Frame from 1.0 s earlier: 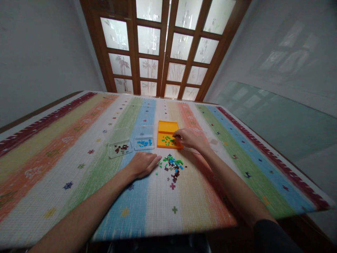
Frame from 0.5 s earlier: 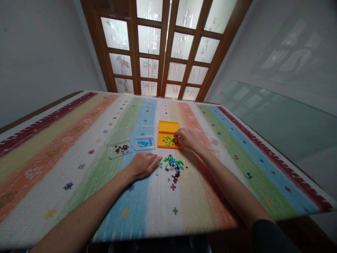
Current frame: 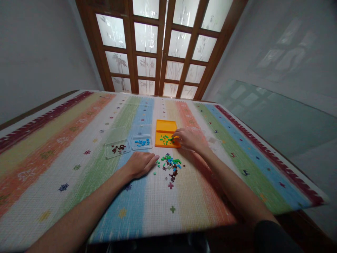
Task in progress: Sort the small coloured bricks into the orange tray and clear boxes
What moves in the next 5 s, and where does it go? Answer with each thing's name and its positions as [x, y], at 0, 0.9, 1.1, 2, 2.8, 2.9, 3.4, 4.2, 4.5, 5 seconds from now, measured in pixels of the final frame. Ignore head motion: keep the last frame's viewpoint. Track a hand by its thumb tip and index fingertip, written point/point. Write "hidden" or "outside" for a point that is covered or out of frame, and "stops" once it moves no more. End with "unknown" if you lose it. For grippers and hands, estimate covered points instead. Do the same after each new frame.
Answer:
right hand: [176, 139]/[172, 140] [173, 137]/[170, 139] [175, 136]/[170, 137] [176, 165]/[173, 166] [182, 166]/[175, 169] [179, 166]/[175, 169] [176, 167]/[174, 169] stops

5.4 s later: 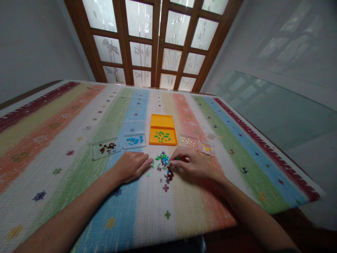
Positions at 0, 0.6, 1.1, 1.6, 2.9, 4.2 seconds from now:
small cream bricks: [170, 163] [194, 136] [198, 134] [194, 136] [193, 137] [191, 139]
right hand: [171, 163]/[171, 164] [194, 135]/[192, 138] [198, 133]/[196, 136] [194, 136]/[191, 137] [192, 139]/[190, 139] [190, 141]/[190, 140]

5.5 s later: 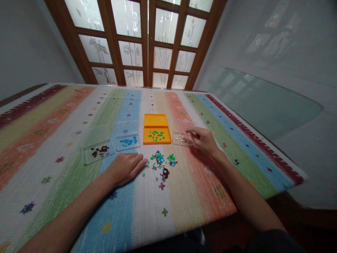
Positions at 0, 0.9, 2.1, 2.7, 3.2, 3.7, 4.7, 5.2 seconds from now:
left hand: [147, 161]/[139, 168] [144, 159]/[142, 162] stops
right hand: [190, 135]/[185, 134] [164, 162]/[159, 162] [179, 164]/[167, 158] [175, 161]/[167, 159] [174, 158]/[169, 160] [174, 156]/[168, 158] [175, 158]/[172, 158] [175, 156]/[174, 155]

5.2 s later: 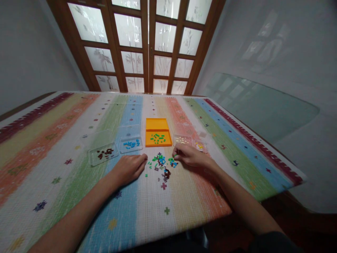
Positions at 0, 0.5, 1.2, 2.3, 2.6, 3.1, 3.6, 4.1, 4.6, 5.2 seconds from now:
small green bricks: [175, 155] [165, 134] [159, 134] hidden hidden hidden hidden hidden hidden hidden
small blue bricks: hidden hidden hidden [174, 164] [174, 164] [174, 165] [173, 163] [173, 161] [174, 149] [134, 141]
right hand: [176, 158]/[175, 157] [166, 138]/[163, 139] [161, 135]/[156, 135] [181, 163]/[177, 164] [179, 168]/[175, 165] [175, 168]/[172, 166] [175, 167]/[173, 167] [177, 166]/[175, 167] [173, 155]/[174, 157] [134, 143]/[134, 142]

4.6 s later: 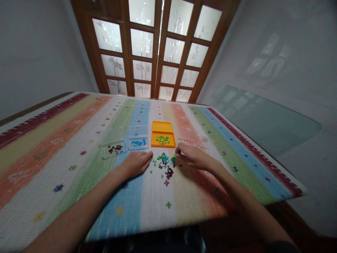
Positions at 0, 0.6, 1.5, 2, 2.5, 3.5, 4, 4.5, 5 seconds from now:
small blue bricks: [177, 150] [141, 141] hidden hidden hidden hidden hidden hidden hidden
small dark brown bricks: [169, 172] [169, 172] [169, 172] [169, 172] [169, 174] [169, 175] [169, 175] [165, 172] [152, 153]
left hand: [151, 159]/[150, 162] [151, 160]/[150, 162] [151, 160]/[151, 162] [167, 182]/[166, 176] [167, 178]/[170, 178] [166, 175]/[169, 180] [166, 175]/[167, 183] [163, 173]/[164, 178] [149, 154]/[152, 156]
right hand: [177, 155]/[177, 157] [141, 142]/[141, 142] [171, 146]/[166, 148] [183, 156]/[179, 159] [181, 159]/[178, 161] stops

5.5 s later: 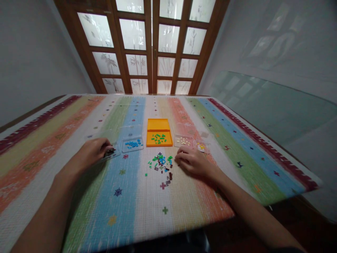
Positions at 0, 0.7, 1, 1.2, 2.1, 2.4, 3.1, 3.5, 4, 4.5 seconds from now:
tiny green brick: [146, 175] [146, 175] [146, 175] [146, 175] hidden hidden [149, 168] [150, 167] [150, 146] [155, 136]
left hand: [112, 147]/[109, 151] [107, 148]/[111, 148] [106, 147]/[112, 145] [113, 146]/[118, 143] [150, 170]/[153, 164] [150, 169]/[154, 166] [150, 167]/[152, 170] [149, 167]/[152, 170] [148, 147]/[152, 147] [151, 138]/[157, 139]

